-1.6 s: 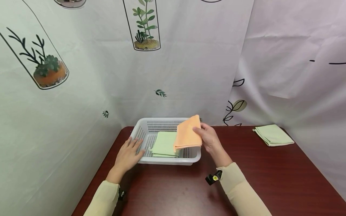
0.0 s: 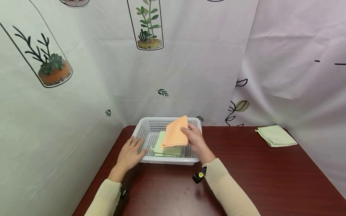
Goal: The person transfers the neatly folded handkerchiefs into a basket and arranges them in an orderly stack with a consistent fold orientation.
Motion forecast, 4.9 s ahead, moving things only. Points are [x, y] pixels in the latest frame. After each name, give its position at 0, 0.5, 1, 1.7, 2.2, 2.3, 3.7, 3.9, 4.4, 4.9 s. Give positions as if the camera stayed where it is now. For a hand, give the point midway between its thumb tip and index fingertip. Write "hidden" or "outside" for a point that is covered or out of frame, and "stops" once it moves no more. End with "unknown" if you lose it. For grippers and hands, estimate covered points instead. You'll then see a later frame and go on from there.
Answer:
folded orange handkerchief: [176, 133] [171, 133] [166, 134] [163, 135] [165, 139] [166, 139] [169, 143] stops
right hand: [179, 127] [174, 126] [169, 127] [166, 129] [168, 134] [169, 134] [185, 126] [187, 126] [191, 126] [196, 126]

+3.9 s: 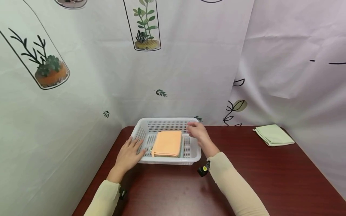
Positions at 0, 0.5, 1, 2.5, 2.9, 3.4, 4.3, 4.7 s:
right hand: [185, 126] [189, 126] [194, 126] [216, 126] [223, 128] [230, 129] [241, 130] [246, 130]

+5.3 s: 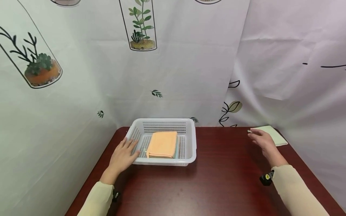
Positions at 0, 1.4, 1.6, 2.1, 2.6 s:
right hand: [250, 132] [266, 136] [268, 134] [269, 133] [272, 133]

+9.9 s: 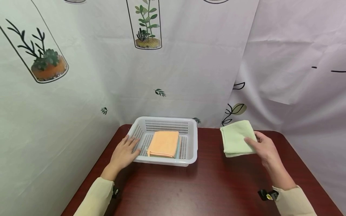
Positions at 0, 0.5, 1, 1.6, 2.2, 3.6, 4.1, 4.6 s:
folded plain light green handkerchief: [239, 139] [233, 137] [226, 136] [218, 133] [212, 132] [193, 129] [187, 128] [182, 126]
right hand: [246, 136] [240, 135] [233, 133] [225, 130] [218, 129] [199, 127] [193, 125] [188, 124]

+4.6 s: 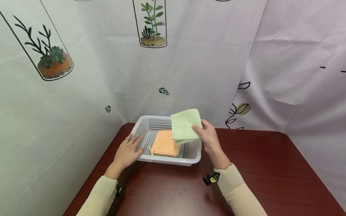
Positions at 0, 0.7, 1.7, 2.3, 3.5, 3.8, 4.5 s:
folded plain light green handkerchief: [187, 125] [180, 125] [170, 126] [166, 125] [162, 134] [163, 139] [164, 140]
right hand: [192, 123] [185, 123] [175, 123] [171, 123] [165, 133] [167, 136] [169, 135]

